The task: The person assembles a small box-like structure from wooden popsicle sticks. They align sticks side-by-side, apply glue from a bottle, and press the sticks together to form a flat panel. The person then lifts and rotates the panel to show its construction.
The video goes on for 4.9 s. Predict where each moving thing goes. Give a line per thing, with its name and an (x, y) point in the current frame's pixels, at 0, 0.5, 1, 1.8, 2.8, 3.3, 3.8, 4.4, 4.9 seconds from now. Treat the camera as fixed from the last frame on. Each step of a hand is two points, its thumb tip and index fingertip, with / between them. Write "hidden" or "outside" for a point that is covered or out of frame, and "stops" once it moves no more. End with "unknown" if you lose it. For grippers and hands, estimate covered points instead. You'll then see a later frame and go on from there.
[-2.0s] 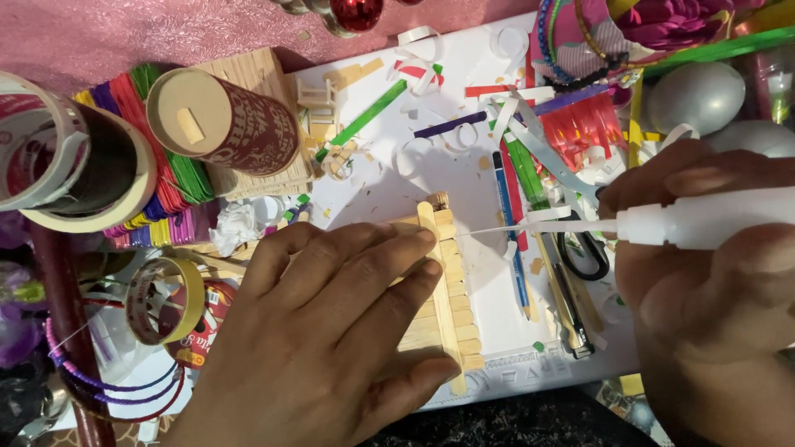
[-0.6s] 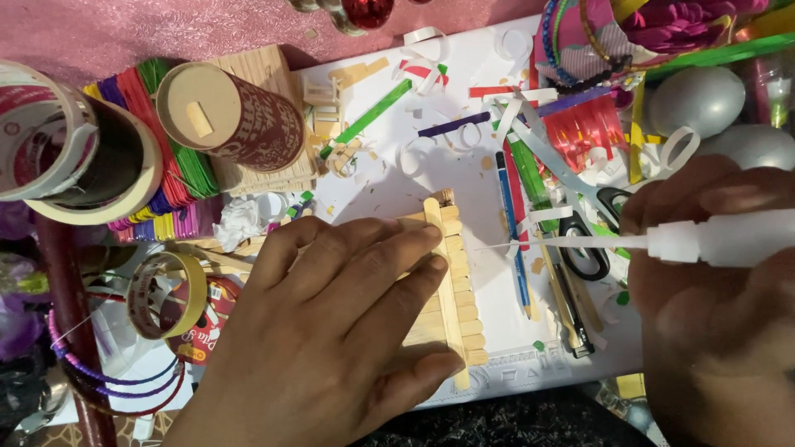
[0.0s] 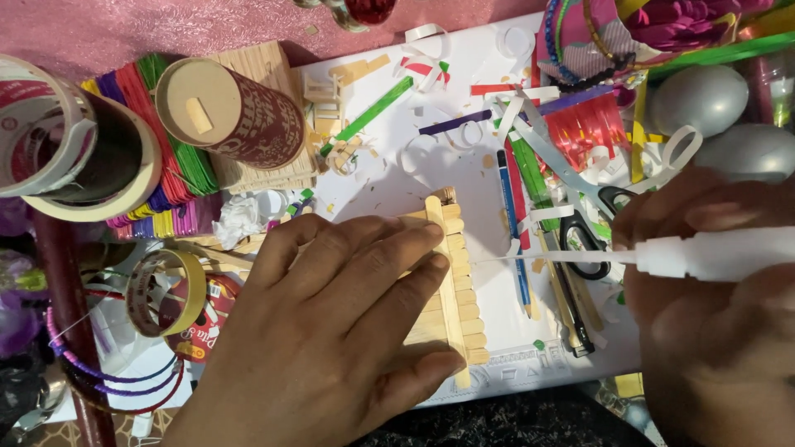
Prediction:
white glue bottle with thin nozzle: (720, 255) (719, 259) (716, 270) (720, 286) (716, 284) (718, 280) (720, 290) (720, 289) (723, 305)
right hand: (785, 272)/(703, 224) (788, 287)/(701, 223) (774, 284)/(694, 237) (763, 265)/(709, 257) (750, 262)/(706, 258) (724, 263)/(692, 258) (785, 313)/(698, 260) (786, 315)/(700, 259) (792, 338)/(700, 275)

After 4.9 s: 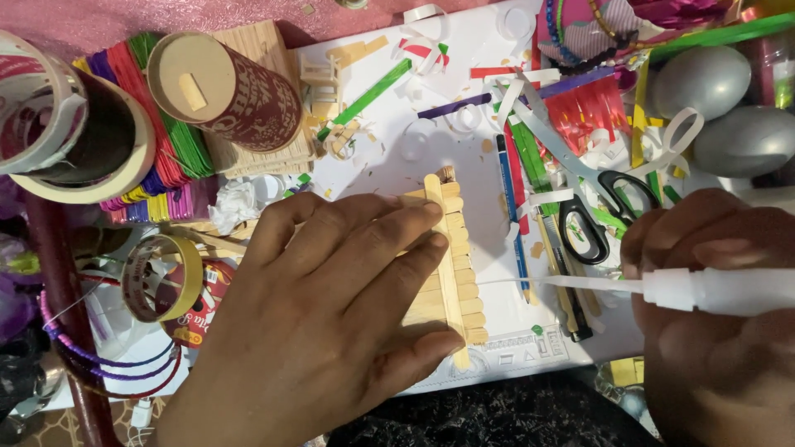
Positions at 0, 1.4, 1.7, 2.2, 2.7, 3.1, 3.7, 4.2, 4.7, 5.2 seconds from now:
white glue bottle with thin nozzle: (723, 291) (725, 312) (725, 312) (732, 315) (725, 337) (722, 337) (726, 354) (721, 355) (720, 358) (699, 387)
right hand: (792, 322)/(700, 260) (785, 313)/(717, 281) (778, 307)/(697, 290) (761, 302)/(719, 281) (768, 343)/(713, 298) (787, 347)/(710, 297) (716, 353)/(722, 314) (705, 348)/(723, 316) (714, 343)/(707, 336) (693, 381)/(696, 352)

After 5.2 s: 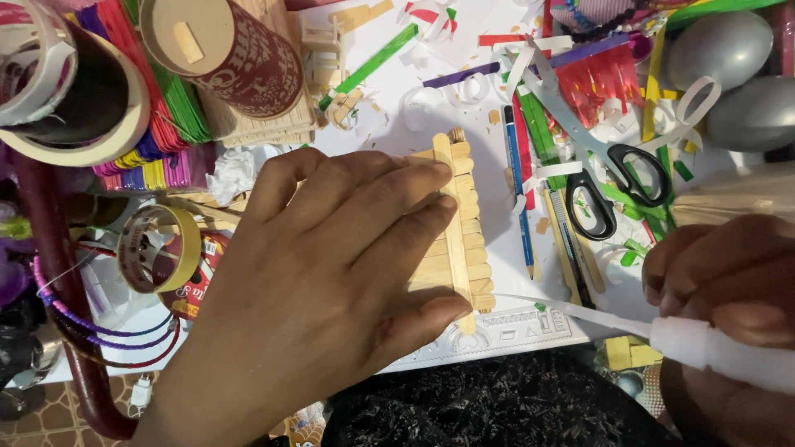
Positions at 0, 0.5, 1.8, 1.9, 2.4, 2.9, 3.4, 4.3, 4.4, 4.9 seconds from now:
white glue bottle with thin nozzle: (727, 354) (733, 346) (598, 152) (575, 141) (498, 147) stops
popsicle stick box structure: (430, 247) (431, 247) (420, 243) (420, 243) (396, 244) (390, 238) stops
left hand: (473, 305)/(439, 207) (474, 304)/(441, 205) (428, 286)/(428, 206) (421, 284)/(426, 180) (439, 326)/(424, 192) (445, 331)/(424, 193) (447, 335)/(428, 198) stops
right hand: (712, 353)/(716, 324) (678, 338)/(702, 325) (600, 170)/(620, 138) (571, 164)/(591, 119) (498, 163)/(515, 152) (522, 177)/(530, 128) (463, 341)/(481, 326) (465, 344)/(481, 332) (467, 344)/(484, 332) (470, 337)/(484, 324)

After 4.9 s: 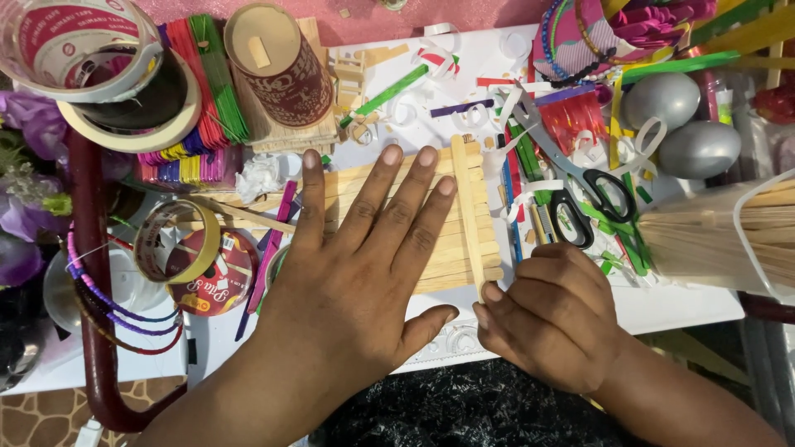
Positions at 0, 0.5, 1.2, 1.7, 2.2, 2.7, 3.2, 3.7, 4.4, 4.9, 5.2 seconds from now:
single plain popsicle stick: (470, 221) (469, 221) (467, 226) (535, 221) (588, 198) (578, 192) (576, 191) stops
popsicle stick box structure: (409, 225) (408, 226) (408, 226) (410, 224) (413, 227) (416, 234) (418, 238) (410, 228) (409, 213) (407, 200) (404, 191)
left hand: (461, 307)/(450, 182) (459, 308)/(450, 181) (457, 308)/(450, 184) (467, 310)/(450, 178) (470, 313)/(442, 179) (437, 315)/(451, 134) (428, 313)/(472, 132) (245, 287)/(248, 207) (337, 300)/(345, 299) (334, 254)/(355, 233) (328, 230)/(353, 202)
right hand: (477, 312)/(491, 296) (479, 311)/(492, 293) (491, 311)/(510, 303) (586, 302)/(593, 323) (630, 257)/(638, 266) (571, 245)/(584, 253) (564, 261)/(571, 251) (497, 291)/(510, 263) (476, 280)/(481, 269) (492, 245)/(494, 235) (490, 228)/(498, 219)

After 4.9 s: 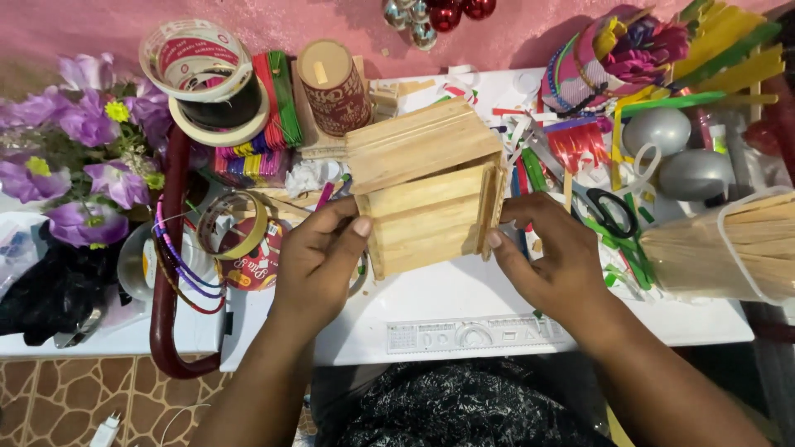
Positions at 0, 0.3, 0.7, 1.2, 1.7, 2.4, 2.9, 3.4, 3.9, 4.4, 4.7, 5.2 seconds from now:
popsicle stick box structure: (425, 189) (423, 182) (416, 183) (422, 221) (439, 248) (457, 239) (464, 218) (498, 119) (591, 91) (556, 129) (530, 148) (494, 154)
left hand: (363, 222)/(381, 209) (360, 201)/(381, 183) (368, 200)/(385, 179) (343, 241)/(364, 234) (347, 229)/(375, 216) (374, 196)/(388, 184) (365, 215)/(385, 202) (450, 239)/(459, 220) (399, 250)/(328, 97) (444, 286)/(385, 57) (462, 371)/(348, 56) (440, 362)/(308, 92)
right hand: (495, 230)/(497, 222) (494, 217)/(501, 209) (495, 208)/(495, 198) (534, 209)/(528, 189) (530, 233)/(514, 231) (530, 244)/(529, 229) (565, 201)/(553, 196) (587, 188)/(573, 120) (637, 142)/(577, 60) (613, 150)/(530, 76) (601, 168)/(579, 84) (615, 285)/(572, 121)

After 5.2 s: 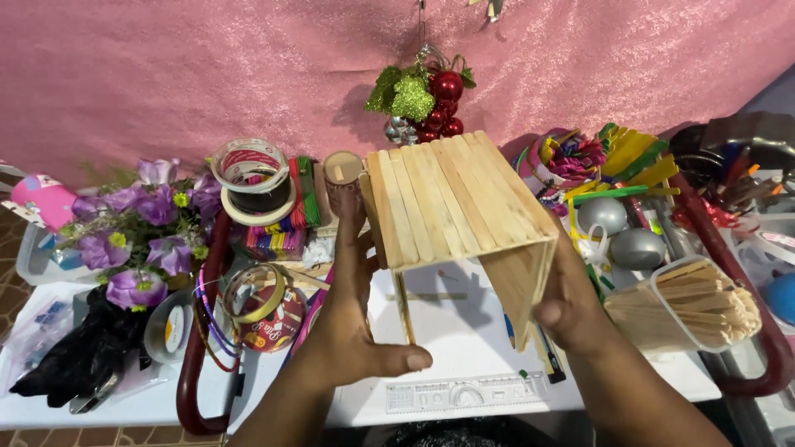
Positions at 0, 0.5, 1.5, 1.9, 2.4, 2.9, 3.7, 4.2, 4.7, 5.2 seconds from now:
popsicle stick box structure: (457, 226) (429, 263) (429, 261) stops
left hand: (425, 358)/(343, 190) (412, 356)/(342, 233) (367, 261)/(352, 208) (387, 280)/(382, 222) (402, 339)/(423, 270) (437, 337)/(436, 277) (437, 307)/(430, 313) (439, 306)/(431, 311) (352, 253)/(367, 244) (356, 253)/(366, 251)
right hand: (547, 313)/(517, 207) (479, 321)/(478, 279) (473, 317)/(475, 286) (478, 317)/(492, 272) (460, 316)/(462, 276) (448, 306)/(433, 283) (445, 302)/(436, 290) (445, 299)/(437, 294) (559, 244)/(552, 234) (490, 250)/(493, 246)

